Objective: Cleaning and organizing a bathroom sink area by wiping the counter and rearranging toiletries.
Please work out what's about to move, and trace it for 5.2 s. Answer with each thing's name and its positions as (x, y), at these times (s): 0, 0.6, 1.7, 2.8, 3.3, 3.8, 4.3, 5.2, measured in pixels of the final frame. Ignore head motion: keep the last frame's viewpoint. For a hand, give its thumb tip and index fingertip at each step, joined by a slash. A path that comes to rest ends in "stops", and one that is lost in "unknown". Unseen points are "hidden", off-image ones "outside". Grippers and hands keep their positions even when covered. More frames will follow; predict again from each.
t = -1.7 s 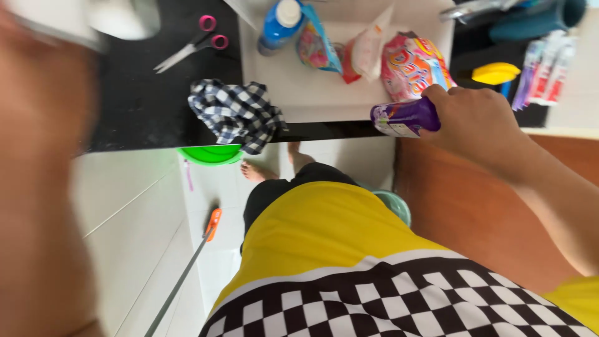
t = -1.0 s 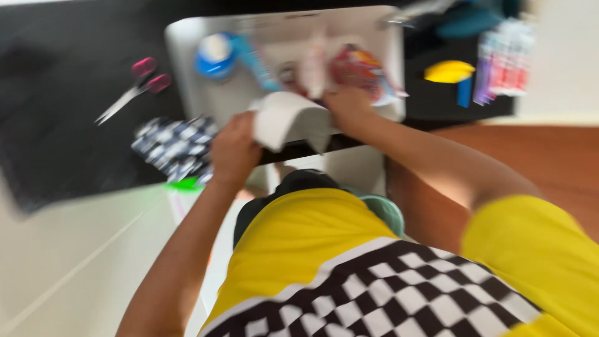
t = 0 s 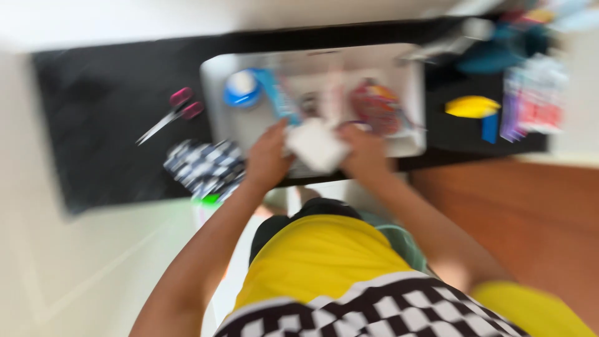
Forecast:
silver scouring cloth: (316, 145) (440, 153) (346, 154) hidden hidden hidden hidden hidden
black and white checkered cloth: (206, 168) (210, 161) (210, 141) (127, 167) (71, 182) (37, 73) (41, 56) (140, 65)
pink-handled scissors: (173, 114) (173, 114) (173, 114) (103, 229) (214, 330) hidden hidden hidden
left hand: (293, 156)/(286, 118) (235, 177)/(214, 156) (169, 170)/(150, 159) (113, 230)/(103, 228) (219, 331)/(217, 336) (225, 209)/(218, 204) (218, 204)/(217, 205) unknown
right hand: (337, 152)/(337, 136) (464, 166)/(473, 159) (203, 129)/(199, 125) (138, 184)/(111, 167) (76, 211)/(50, 198) (44, 97)/(21, 78) (42, 83)/(14, 62) (137, 110)/(116, 86)

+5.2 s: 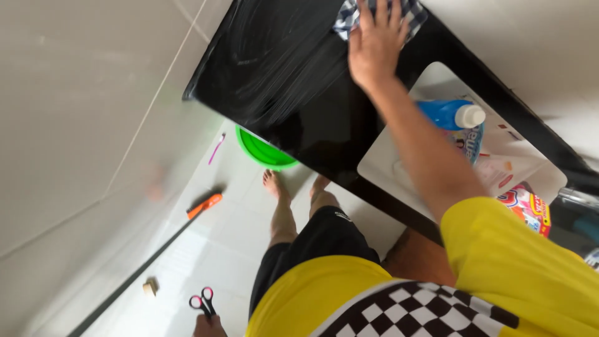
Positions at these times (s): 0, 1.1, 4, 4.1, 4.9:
black and white checkered cloth: (377, 16) (221, 119) (167, 172) (163, 154) (498, 333)
pink-handled scissors: hidden (247, 326) (224, 304) (214, 296) (234, 105)
right hand: (333, 54)/(342, 17) (256, 151)/(244, 138) (164, 155)/(160, 156) (180, 121)/(161, 126) outside/(511, 310)

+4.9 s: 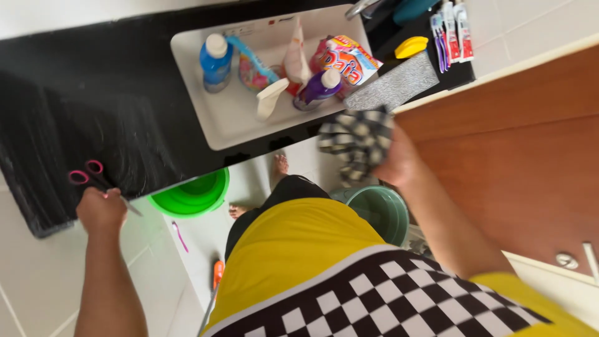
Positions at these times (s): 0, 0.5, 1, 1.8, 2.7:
black and white checkered cloth: (357, 140) (452, 78) (483, 60) outside (383, 32)
pink Daia detergent bag: (345, 64) (345, 64) (354, 59) outside (210, 76)
left hand: (116, 190)/(107, 199) (218, 101)/(205, 93) (360, 45)/(357, 43) outside (208, 61)/(209, 70)
right hand: (378, 114)/(347, 119) (479, 54)/(447, 52) (504, 42)/(490, 48) outside (390, 2)/(369, 15)

